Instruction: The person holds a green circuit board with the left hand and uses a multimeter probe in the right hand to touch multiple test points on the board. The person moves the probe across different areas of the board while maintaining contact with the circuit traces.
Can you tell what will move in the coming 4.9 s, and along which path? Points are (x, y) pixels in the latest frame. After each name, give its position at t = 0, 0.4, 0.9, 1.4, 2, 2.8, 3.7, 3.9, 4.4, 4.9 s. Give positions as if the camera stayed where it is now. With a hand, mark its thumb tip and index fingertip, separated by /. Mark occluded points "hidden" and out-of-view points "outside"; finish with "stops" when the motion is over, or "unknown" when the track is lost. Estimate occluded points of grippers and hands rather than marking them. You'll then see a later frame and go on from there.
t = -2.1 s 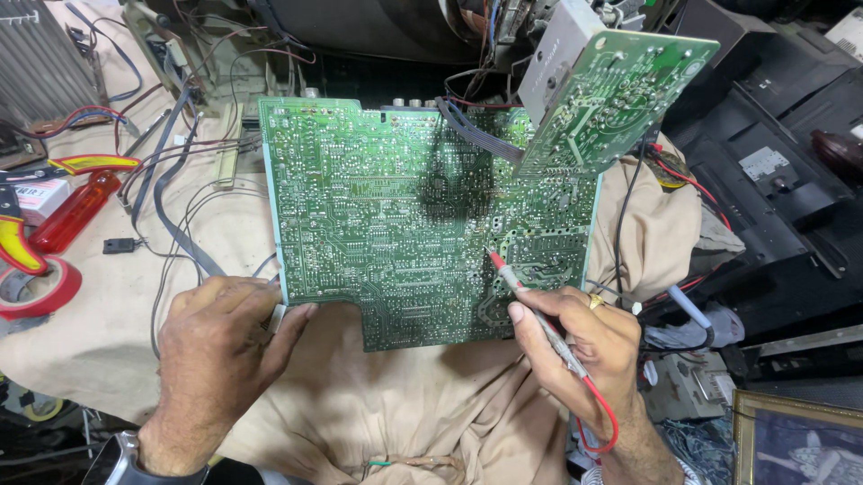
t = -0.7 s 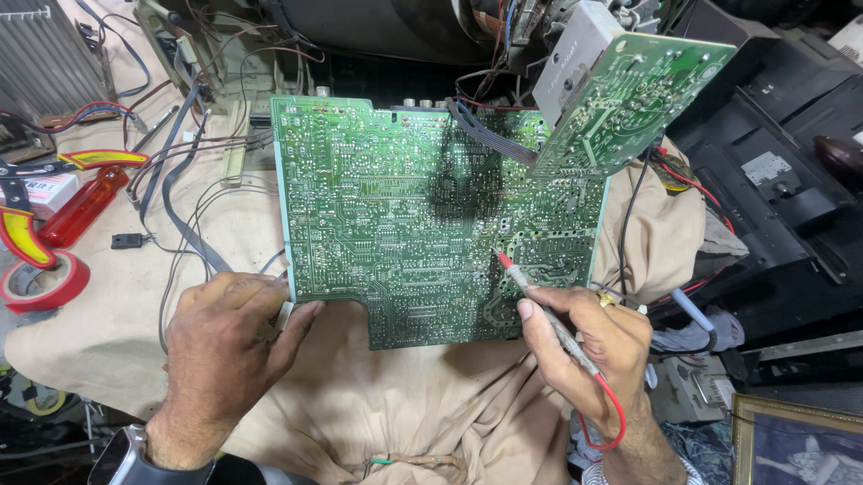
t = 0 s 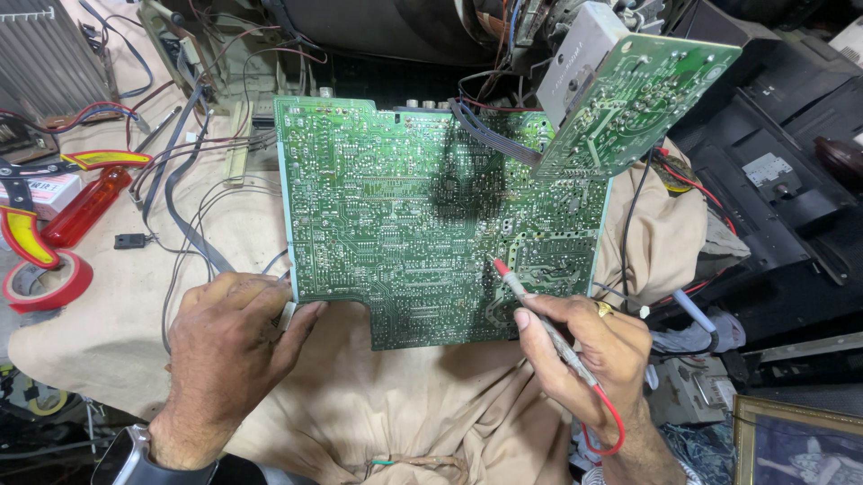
red and grey multimeter probe: (546, 323) (535, 319) (540, 316) (541, 316) (539, 315) (532, 318) (531, 317) (550, 314) (553, 309) (543, 300)
right hand: (525, 313)/(534, 297) (516, 312)/(522, 293) (518, 310)/(523, 297) (518, 309)/(523, 297) (516, 309)/(522, 296) (513, 314)/(518, 297) (517, 311)/(525, 295) (533, 303)/(545, 284) (532, 299)/(547, 279) (524, 292)/(535, 277)

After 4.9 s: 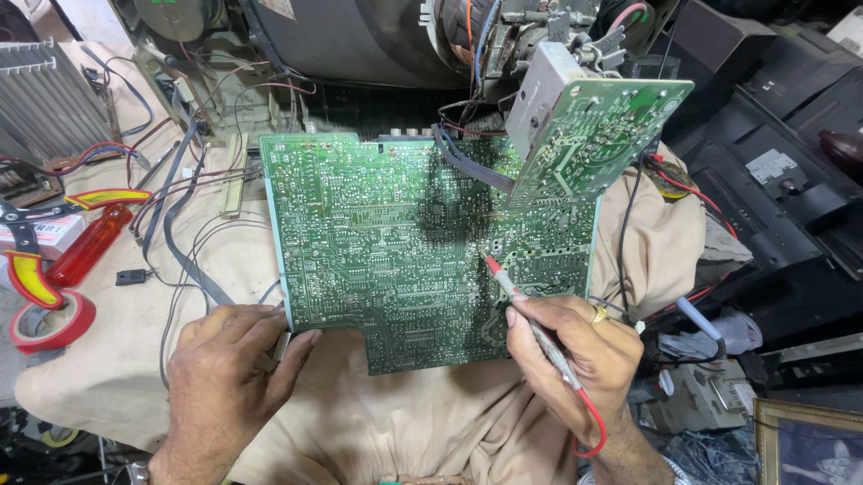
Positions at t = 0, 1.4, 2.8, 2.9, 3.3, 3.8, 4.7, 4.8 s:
red and grey multimeter probe: (531, 322) (525, 315) (539, 315) (535, 311) (542, 324) (566, 370) stops
right hand: (513, 314)/(522, 300) (510, 311)/(519, 292) (518, 305)/(530, 291) (517, 305)/(529, 290) (521, 314)/(532, 295) (545, 351)/(559, 337) (545, 352)/(557, 342) (546, 351)/(558, 344)

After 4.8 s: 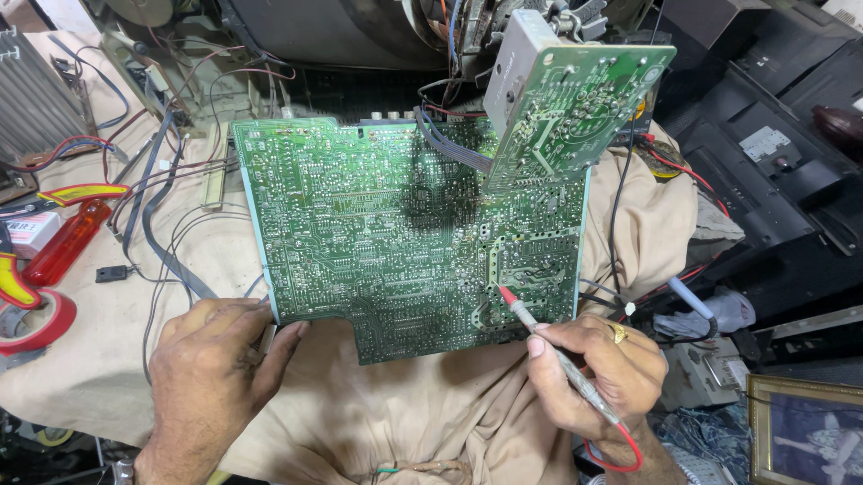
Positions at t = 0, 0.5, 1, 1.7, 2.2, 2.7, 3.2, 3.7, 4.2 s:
red and grey multimeter probe: (558, 356) (563, 356) (565, 358) (570, 355) (573, 348) (576, 353) (560, 356) (554, 352) (550, 353)
right hand: (536, 334)/(548, 327) (541, 333)/(552, 326) (542, 335)/(553, 329) (549, 332)/(560, 323) (557, 326)/(568, 316) (555, 331)/(566, 319) (539, 337)/(552, 328) (531, 331)/(541, 323) (529, 331)/(538, 321)

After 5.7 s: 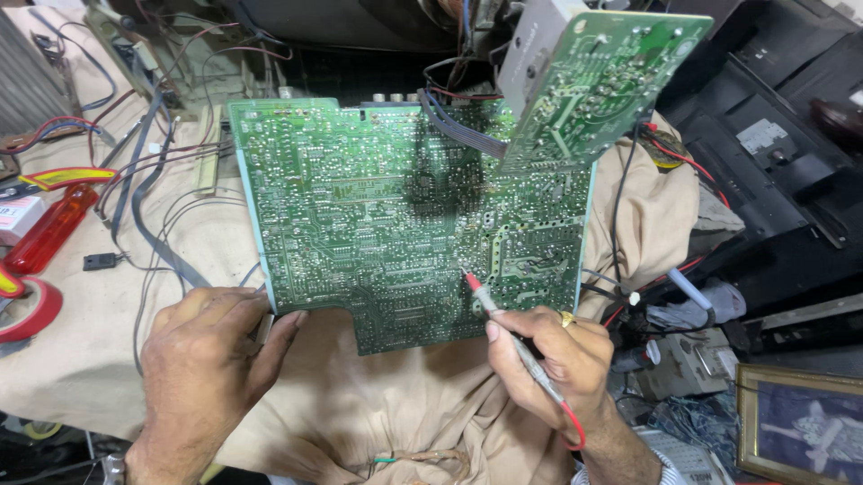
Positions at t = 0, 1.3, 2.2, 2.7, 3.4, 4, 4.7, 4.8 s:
red and grey multimeter probe: (514, 339) (534, 358) (544, 346) (553, 350) (555, 351) (560, 345) (555, 339) (554, 339)
right hand: (494, 329)/(500, 314) (514, 343)/(522, 331) (523, 328)/(536, 315) (532, 330)/(543, 319) (534, 329)/(545, 323) (543, 322)/(552, 315) stops

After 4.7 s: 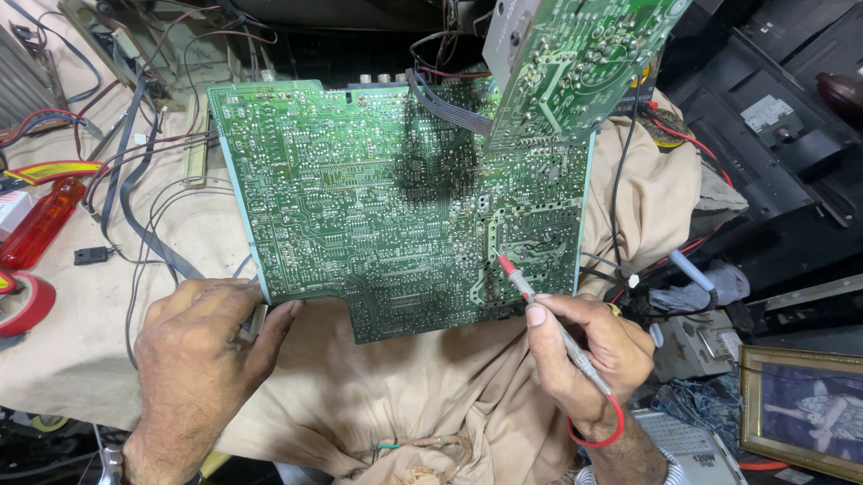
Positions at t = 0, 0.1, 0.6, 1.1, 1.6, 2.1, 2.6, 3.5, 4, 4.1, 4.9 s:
red and grey multimeter probe: (554, 323) (553, 323) (556, 321) (553, 323) (558, 334) (556, 338) (555, 337) (550, 338) (540, 336) (539, 335) (538, 327)
right hand: (538, 307)/(548, 296) (536, 308)/(546, 297) (541, 304)/(553, 294) (535, 306)/(546, 294) (540, 315)/(549, 306) (537, 317)/(548, 308) (535, 319)/(545, 310) (529, 320)/(541, 310) (520, 319)/(531, 309) (520, 319)/(531, 310) (516, 313)/(522, 304)

